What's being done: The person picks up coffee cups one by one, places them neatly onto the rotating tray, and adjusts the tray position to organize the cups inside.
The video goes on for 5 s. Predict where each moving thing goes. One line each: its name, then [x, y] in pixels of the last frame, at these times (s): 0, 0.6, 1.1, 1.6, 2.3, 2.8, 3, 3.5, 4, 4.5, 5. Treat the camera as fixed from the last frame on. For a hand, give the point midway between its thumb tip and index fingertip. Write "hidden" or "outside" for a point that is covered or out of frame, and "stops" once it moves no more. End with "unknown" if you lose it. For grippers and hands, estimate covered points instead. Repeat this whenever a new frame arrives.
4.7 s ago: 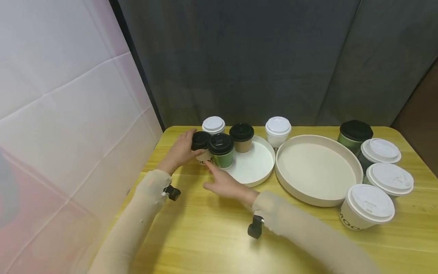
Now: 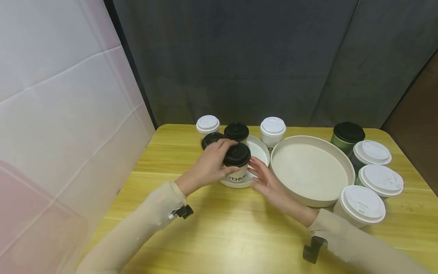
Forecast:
white paper cup with black lid: [237, 161] [238, 163] [239, 164] [239, 164] [237, 163] [237, 163] [237, 163] [237, 163] [234, 164] [231, 163] [224, 161]
brown cup with black lid: [237, 132] [237, 132] [237, 132] [237, 132] [237, 132] [237, 132] [237, 132] [237, 132] [238, 134] [241, 136] [245, 137]
left hand: [229, 156] [230, 158] [230, 160] [229, 160] [241, 177] [247, 193] [247, 195] [246, 195] [243, 193] [237, 193] [228, 189]
right hand: [241, 169] [242, 171] [242, 172] [243, 172] [252, 170] [259, 173] [261, 173] [261, 175] [259, 178] [255, 182] [251, 185]

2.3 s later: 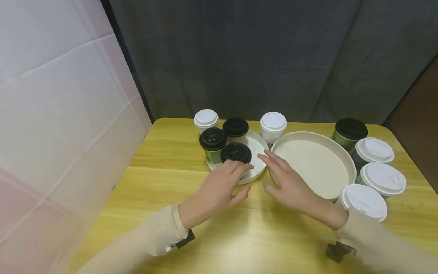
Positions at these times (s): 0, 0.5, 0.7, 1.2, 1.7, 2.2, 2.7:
white paper cup with black lid: [236, 158] [236, 158] [236, 158] [236, 158] [233, 162] [230, 161] [223, 159]
green cup with black lid: [214, 145] [214, 145] [214, 145] [214, 145] [213, 145] [214, 142] [216, 136]
brown cup with black lid: [236, 130] [236, 130] [236, 130] [236, 130] [238, 131] [241, 133] [245, 135]
left hand: [241, 175] [247, 191] [246, 193] [245, 193] [242, 191] [236, 191] [227, 187]
right hand: [251, 168] [259, 171] [260, 171] [260, 173] [259, 176] [254, 180] [250, 183]

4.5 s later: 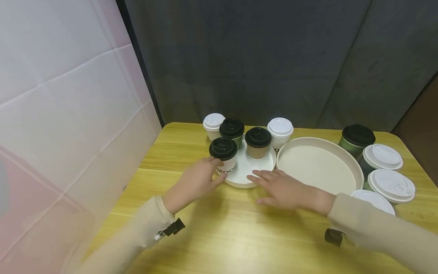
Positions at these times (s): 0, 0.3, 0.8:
left hand: [215, 169] [209, 138] [209, 120]
right hand: [242, 187] [239, 170] [234, 137]

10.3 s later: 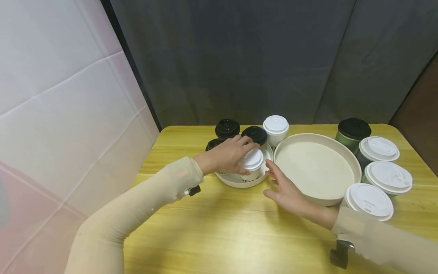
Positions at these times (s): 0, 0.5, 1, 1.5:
left hand: [245, 159] [247, 157] [256, 160] [277, 157]
right hand: [256, 174] [259, 168] [271, 159] [294, 152]

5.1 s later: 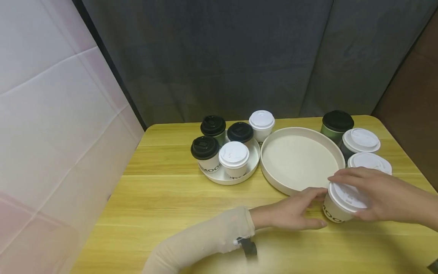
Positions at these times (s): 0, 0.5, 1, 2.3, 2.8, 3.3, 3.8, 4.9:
large white cup with white lid: [344, 202] [343, 199] [338, 189] [304, 169] [298, 170] stops
left hand: [316, 204] [314, 201] [310, 194] [282, 176] [278, 179] [277, 179] [275, 179] [269, 174]
right hand: [331, 197] [329, 194] [325, 185] [290, 165] [283, 167] [281, 168] [279, 167] [287, 161]

